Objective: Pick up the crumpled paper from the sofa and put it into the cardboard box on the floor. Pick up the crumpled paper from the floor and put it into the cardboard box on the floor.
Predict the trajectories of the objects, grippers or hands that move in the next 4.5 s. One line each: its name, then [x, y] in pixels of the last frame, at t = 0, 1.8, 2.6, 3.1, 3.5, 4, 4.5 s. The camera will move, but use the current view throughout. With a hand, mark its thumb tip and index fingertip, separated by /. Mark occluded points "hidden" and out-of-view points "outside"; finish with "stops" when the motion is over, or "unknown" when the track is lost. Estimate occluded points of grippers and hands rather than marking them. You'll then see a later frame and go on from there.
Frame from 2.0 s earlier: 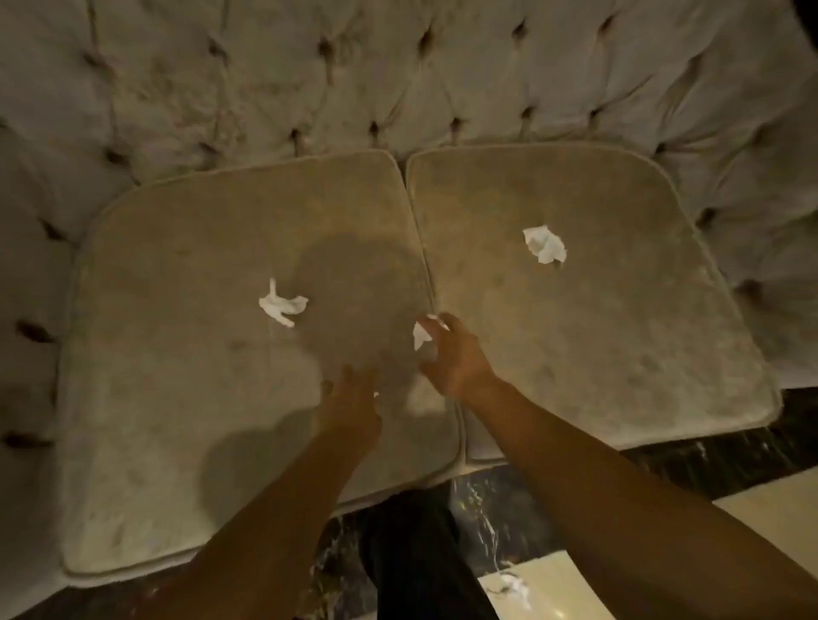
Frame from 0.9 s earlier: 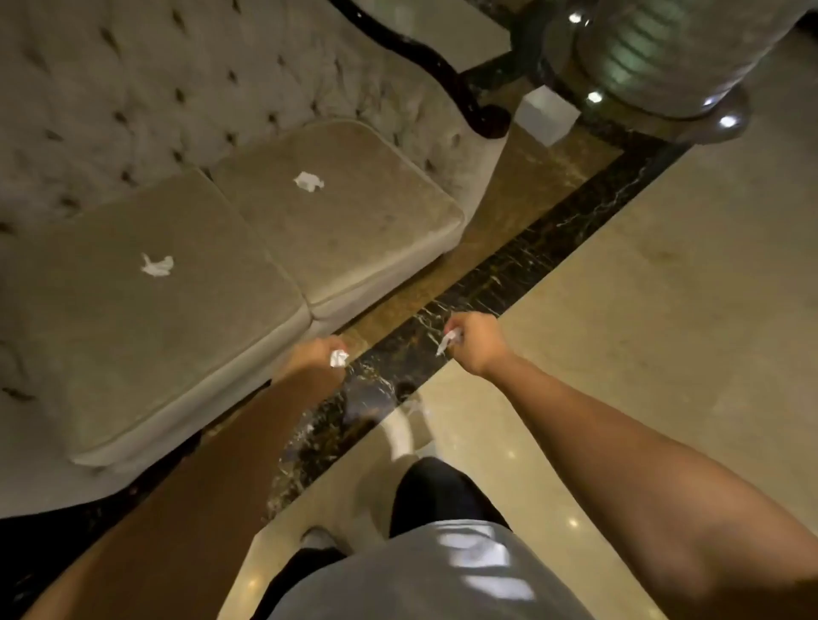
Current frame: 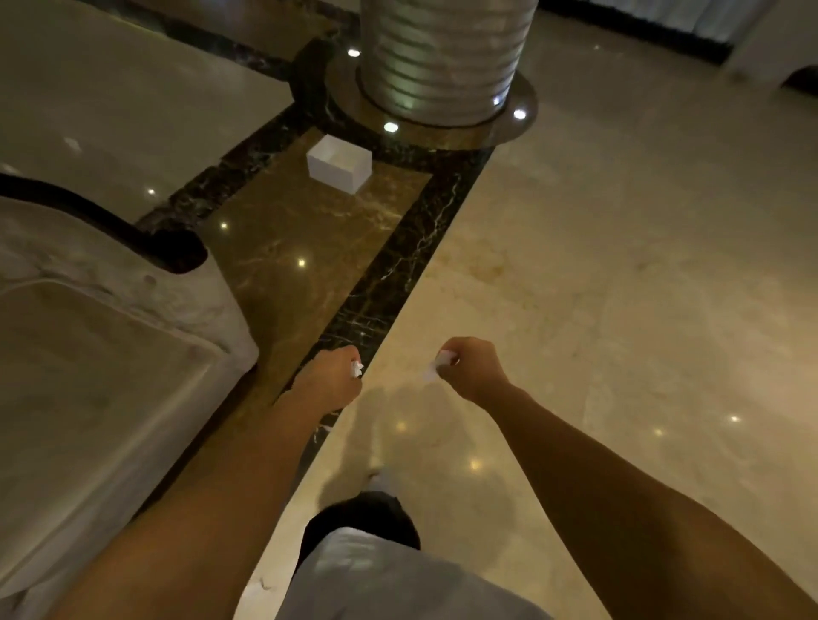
small crumpled white paper: [357, 369] [341, 124] hidden hidden hidden hidden hidden
small crumpled white paper: [442, 362] [348, 112] hidden hidden hidden hidden hidden
left hand: [357, 377]/[359, 366] [347, 122]/[344, 122] [339, 95]/[333, 102] [451, 158]/[447, 171] [445, 244]/[445, 257] [374, 450]/[379, 450] outside
right hand: [442, 365]/[439, 368] [346, 114]/[349, 117] [343, 93]/[345, 99] [430, 138]/[426, 145] [405, 230]/[403, 234] [326, 446]/[323, 450] outside

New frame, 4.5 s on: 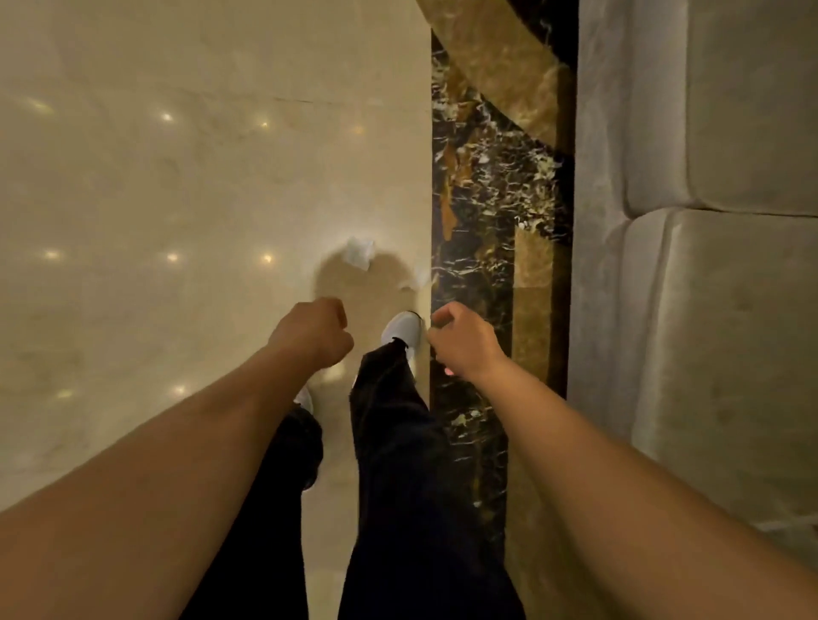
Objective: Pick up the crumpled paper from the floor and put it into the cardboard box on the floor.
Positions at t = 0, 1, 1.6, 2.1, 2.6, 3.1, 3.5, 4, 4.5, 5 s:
creased white paper piece: [360, 253] [362, 252] [432, 74] outside outside outside outside outside outside outside
crumpled white paper scrap: [415, 281] [401, 248] outside hidden outside outside outside outside outside outside
left hand: [344, 337]/[343, 323] [358, 248]/[364, 243] [412, 60]/outside outside outside outside outside outside outside outside
right hand: [429, 328]/[431, 319] [408, 253]/[409, 251] [668, 13]/[687, 36] unknown

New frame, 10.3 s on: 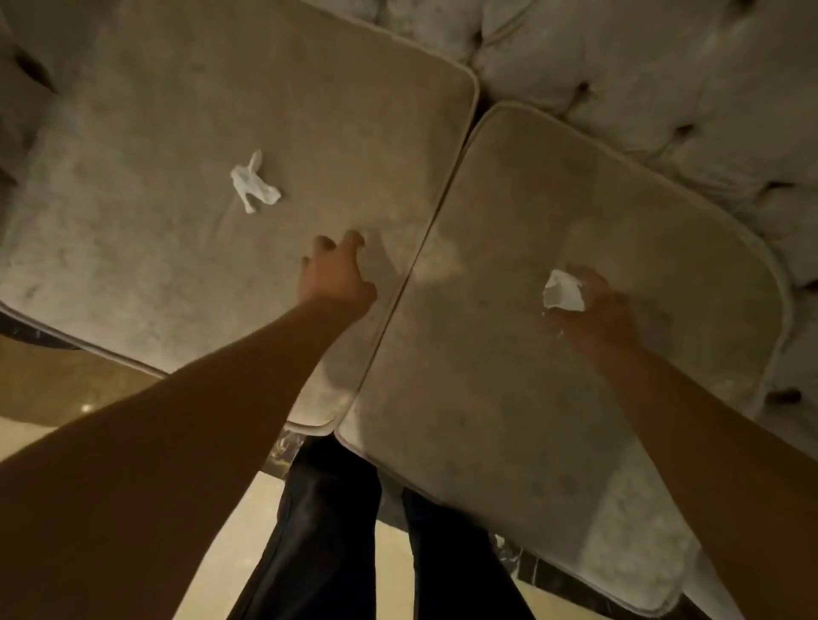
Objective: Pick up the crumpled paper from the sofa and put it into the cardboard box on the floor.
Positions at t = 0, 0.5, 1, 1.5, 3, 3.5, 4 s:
twisted crumpled white paper: [253, 184] [268, 181] [365, 340] outside outside outside outside
crumpled white paper wad: [564, 291] [538, 288] [502, 324] hidden outside outside outside
left hand: [367, 288]/[360, 244] [282, 212]/[264, 176] [312, 273]/[302, 263] outside outside outside outside
right hand: [542, 309]/[572, 269] [504, 296]/[525, 280] [496, 328]/[490, 327] outside outside outside outside

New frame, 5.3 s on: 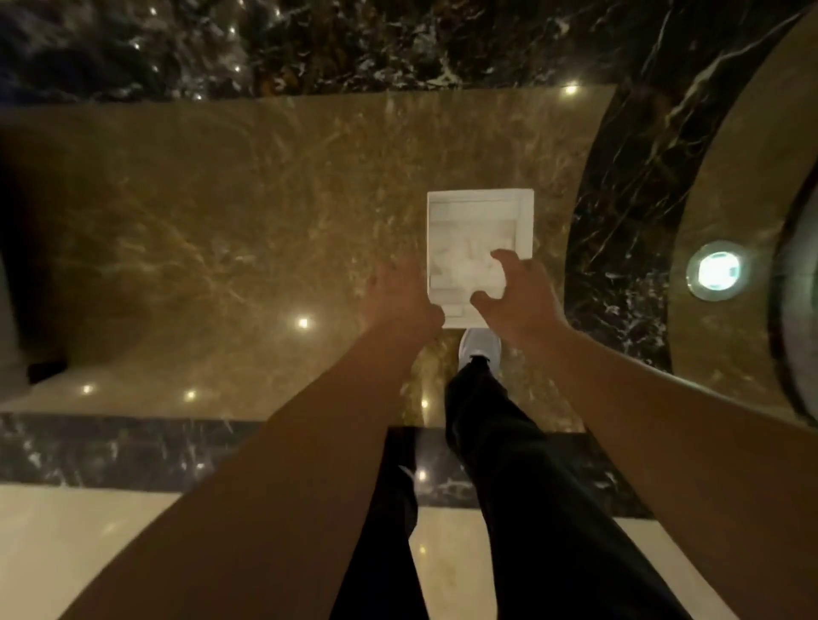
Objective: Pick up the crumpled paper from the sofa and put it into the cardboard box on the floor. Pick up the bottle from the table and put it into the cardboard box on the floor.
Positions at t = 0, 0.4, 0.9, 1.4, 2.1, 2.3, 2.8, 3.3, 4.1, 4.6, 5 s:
left hand: [430, 308]/[412, 257] outside/[149, 562] outside outside outside outside outside outside outside outside outside
right hand: [472, 288]/[495, 249] outside/[204, 482] outside outside outside outside outside outside outside outside outside

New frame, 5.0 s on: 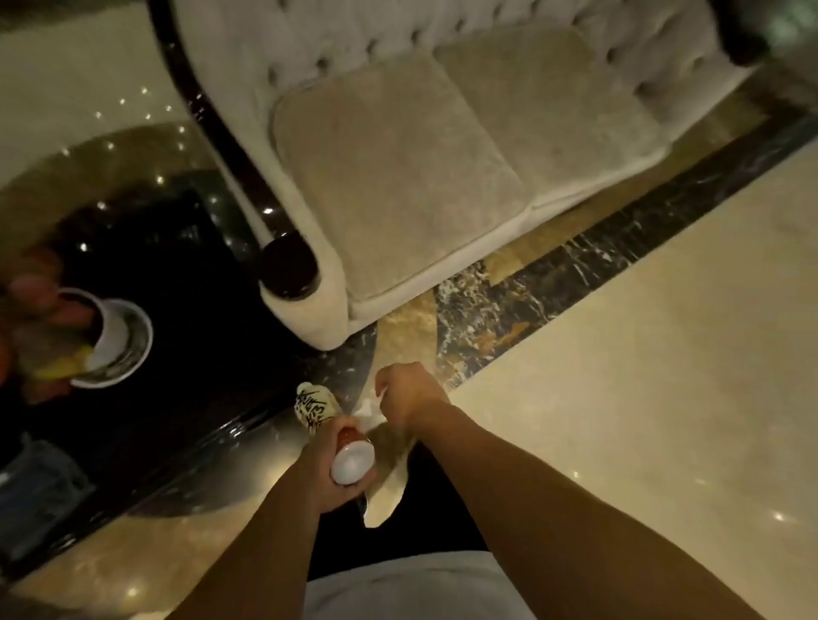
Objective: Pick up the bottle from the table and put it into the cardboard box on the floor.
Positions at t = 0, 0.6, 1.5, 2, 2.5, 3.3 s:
milk tea bottle: [332, 431] [634, 284] [793, 97] outside outside outside
small white tissue scrap: [369, 412] [790, 377] outside outside outside outside
left hand: [362, 435]/[360, 430] [689, 317]/[644, 315] outside/[790, 108] outside outside outside
right hand: [388, 397]/[378, 391] outside/[802, 389] outside outside outside outside

